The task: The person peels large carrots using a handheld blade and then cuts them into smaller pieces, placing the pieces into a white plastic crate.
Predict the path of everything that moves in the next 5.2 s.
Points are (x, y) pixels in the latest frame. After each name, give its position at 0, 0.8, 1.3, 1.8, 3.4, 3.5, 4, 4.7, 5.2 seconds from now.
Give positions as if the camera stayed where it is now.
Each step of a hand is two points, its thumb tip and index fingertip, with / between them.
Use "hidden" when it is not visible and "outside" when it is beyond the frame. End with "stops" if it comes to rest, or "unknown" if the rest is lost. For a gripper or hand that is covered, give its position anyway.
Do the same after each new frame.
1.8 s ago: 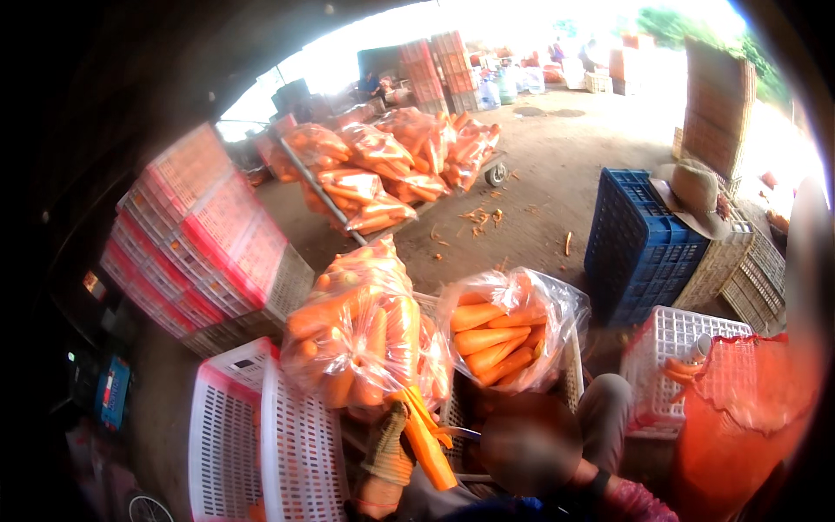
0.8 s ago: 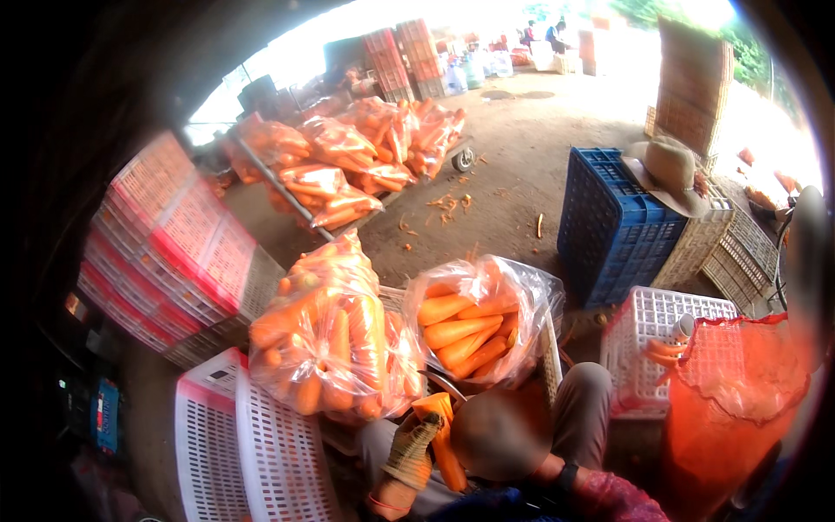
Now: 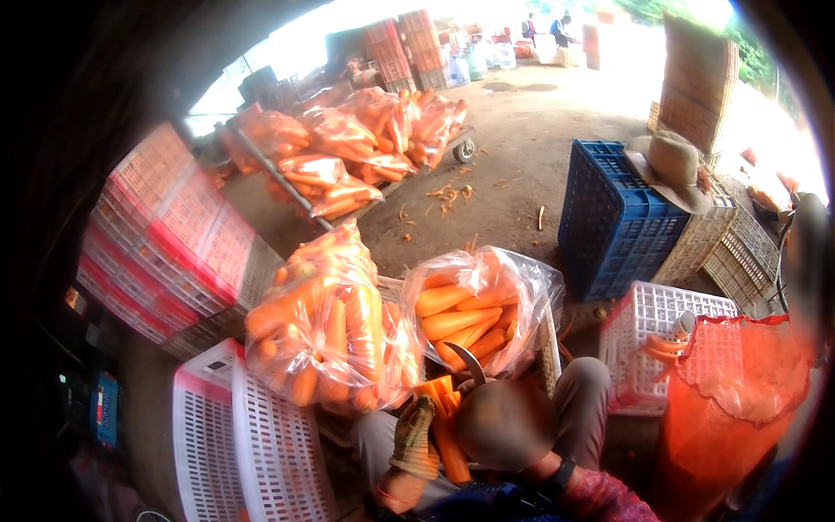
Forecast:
curved knife with peeler end: (472, 368) (454, 403) (473, 382) (442, 420) (432, 436) (429, 437) (429, 434) (462, 435) (452, 411)
large carrot: (446, 435) (441, 427) (382, 406) (381, 405) (325, 393) (343, 398) (354, 399) (300, 400) (375, 398)
left hand: (420, 401)/(433, 390) (425, 404)/(429, 391) (329, 383)/(372, 362) (323, 387)/(372, 359) (262, 390)/(299, 351) (283, 397)/(313, 359) (294, 401)/(313, 365) (245, 389)/(277, 352) (314, 388)/(357, 357)
right hand: (467, 412)/(467, 404) (448, 411)/(449, 390) (471, 416)/(476, 398) (449, 452)/(445, 425) (435, 451)/(438, 434) (429, 443)/(434, 430) (433, 441)/(435, 427) (474, 445)/(474, 438) (440, 442)/(435, 423)

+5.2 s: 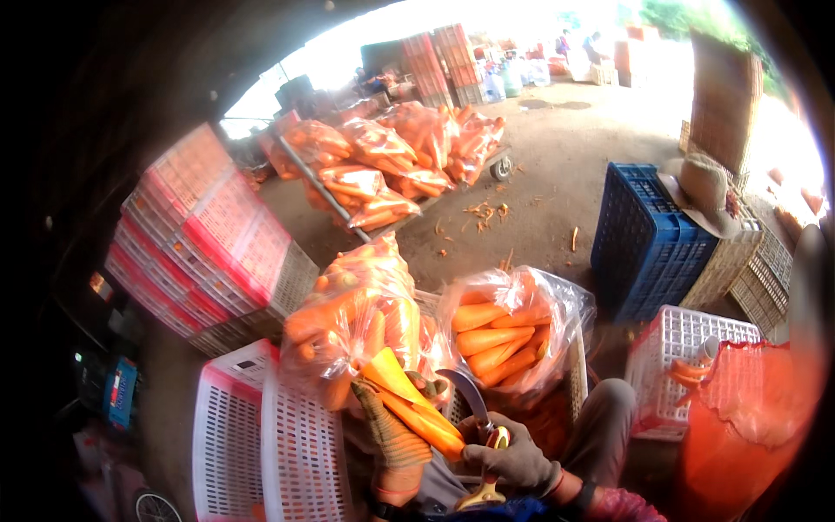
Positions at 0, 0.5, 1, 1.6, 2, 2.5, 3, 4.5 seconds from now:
curved knife with peeler end: (484, 423) (421, 434) (273, 468) (488, 382) (568, 365) (561, 362) (560, 363) (512, 370)
large carrot: (412, 406) (355, 429) (236, 519) hidden hidden hidden hidden hidden
large carrot: (478, 316) (478, 316) (478, 316) (478, 316) (478, 316) (480, 312) (480, 319) (458, 419)
left hand: (354, 393)/(398, 366) (373, 440)/(378, 433) (252, 510)/(243, 515) (450, 428)/(437, 408) (485, 363)/(478, 343) (481, 329)/(474, 308) (482, 338)/(466, 315) (449, 423)/(479, 418)
right hand: (471, 452)/(466, 433) (410, 444)/(403, 424) (285, 474)/(277, 461) (467, 406)/(475, 394) (546, 377)/(549, 377) (543, 371)/(544, 373) (542, 373)/(542, 374) (507, 356)/(510, 359)

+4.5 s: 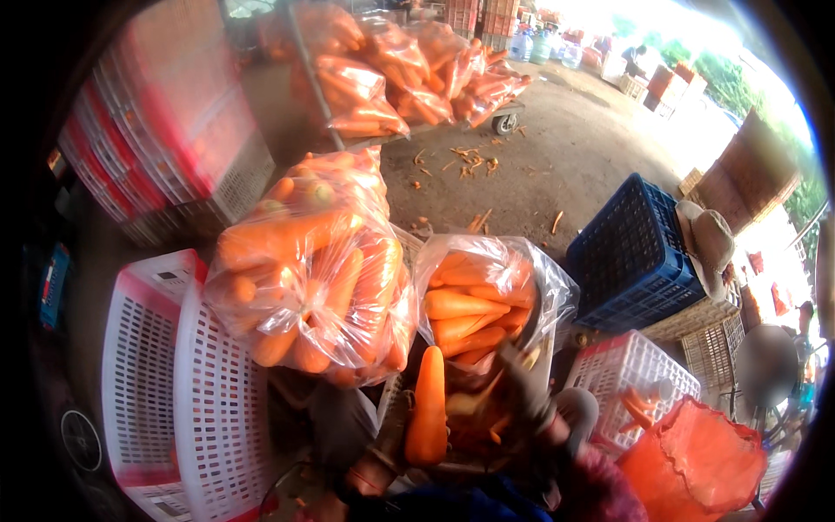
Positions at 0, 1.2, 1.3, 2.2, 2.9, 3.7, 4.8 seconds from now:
curved knife with peeler end: (502, 365) (487, 367) (506, 327) (495, 365) (512, 319) (516, 341) (523, 345)
large carrot: (428, 410) (437, 400) (442, 416) (431, 392) (447, 409) (437, 394) (434, 394)
left hand: (409, 405)/(442, 405) (425, 394)/(450, 391) (428, 410)/(454, 412) (417, 379)/(449, 383) (429, 403)/(455, 408) (415, 380)/(444, 388) (406, 369)/(437, 375)
right hand: (502, 349)/(501, 350) (463, 393)/(465, 381) (488, 337)/(490, 338) (475, 380)/(474, 369) (505, 316)/(505, 315) (503, 332)/(501, 331) (511, 339)/(508, 341)

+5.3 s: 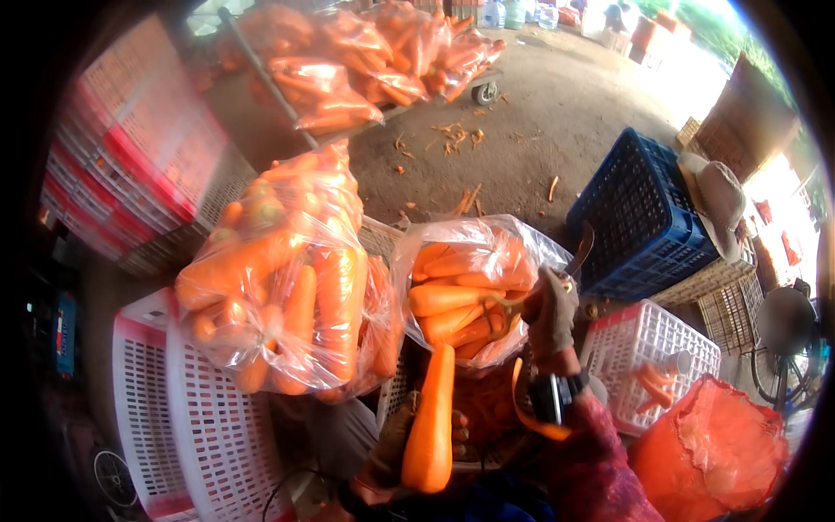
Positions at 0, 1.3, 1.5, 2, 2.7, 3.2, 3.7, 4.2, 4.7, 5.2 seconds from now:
curved knife with peeler end: (555, 281) (575, 296) (490, 422) (464, 458) (499, 413) (474, 442) (450, 450) (456, 472) (451, 442) (448, 441)
large carrot: (432, 420) (425, 473) (414, 470) (409, 494) (424, 451) (409, 470) (401, 487) (428, 474) (373, 447) (386, 456)
left hand: (416, 395)/(454, 403) (419, 466)/(432, 449) (437, 470)/(436, 447) (432, 507)/(435, 481) (393, 488)/(406, 419) (437, 482)/(439, 431) (430, 491)/(427, 443) (442, 509)/(434, 452) (350, 447)/(387, 396) (368, 462)/(389, 405)
right hand: (546, 273)/(542, 276) (551, 302)/(545, 301) (477, 429)/(480, 411) (465, 460)/(466, 448) (498, 407)/(466, 398) (469, 458)/(473, 440) (457, 452)/(459, 438) (449, 446)/(453, 433) (427, 476)/(429, 452) (431, 474)/(436, 451)

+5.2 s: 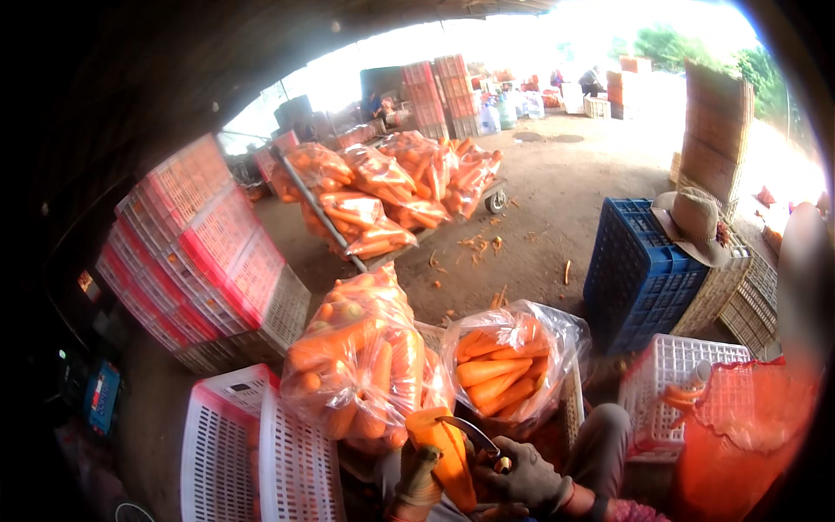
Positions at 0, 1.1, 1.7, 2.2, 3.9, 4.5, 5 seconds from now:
curved knife with peeler end: (491, 448) (478, 451) (471, 440) (478, 451) (480, 467) (493, 465) (505, 456)
large carrot: (445, 457) (397, 424) (432, 434) (438, 436) (431, 440) (447, 439) (453, 440)
left hand: (432, 451)/(446, 426) (347, 418)/(376, 385) (467, 444)/(417, 406) (436, 434)/(415, 405) (378, 415)/(401, 398) (418, 411)/(421, 399) (409, 408)/(432, 400)
right hand: (480, 474)/(483, 459) (480, 493)/(484, 478) (471, 460)/(485, 446) (476, 468)/(490, 463) (484, 481)/(494, 473) (482, 486)/(493, 469) (491, 485)/(496, 469)

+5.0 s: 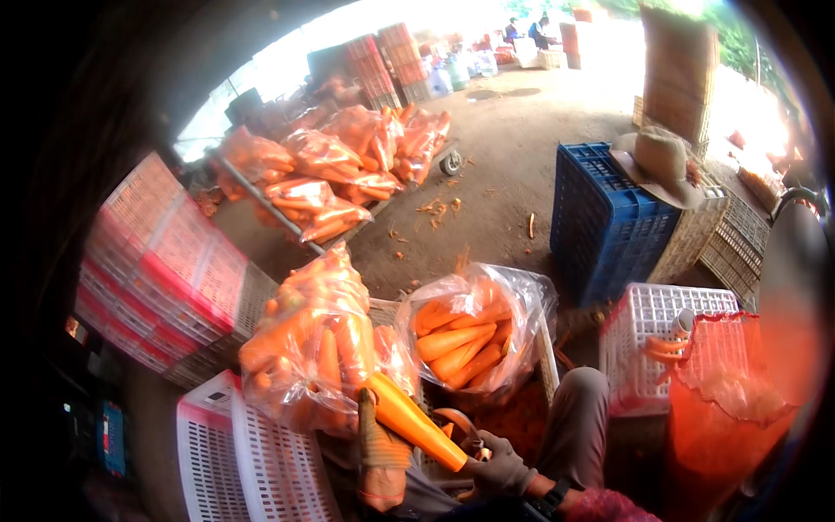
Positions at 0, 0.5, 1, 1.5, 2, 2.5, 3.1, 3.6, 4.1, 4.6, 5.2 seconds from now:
curved knife with peeler end: (470, 433) (498, 401) (351, 432) (272, 498) (227, 491) (253, 518) (254, 494) (256, 472) (483, 393) (512, 375) (545, 353)
large carrot: (412, 422) (419, 427) (321, 504) outside outside outside outside hidden hidden hidden hidden
large carrot: (451, 341) (451, 341) (451, 341) (451, 341) (451, 341) (451, 341) (451, 341) (451, 341) (451, 341) (455, 363) (459, 392)
left hand: (360, 395)/(387, 382) (402, 456)/(369, 414) outside/(309, 514) outside outside outside outside outside (440, 415)/(435, 406) (440, 357)/(427, 338) (454, 417)/(449, 401)
right hand: (460, 465)/(462, 447) (482, 409)/(470, 397) (347, 460)/(335, 441) (276, 499)/(259, 490) (259, 494)/(254, 487) (258, 511)/(261, 499) (222, 515)/(234, 511) (271, 495)/(271, 479) (468, 411)/(466, 407) (469, 408)/(463, 403) (522, 358)/(521, 360)

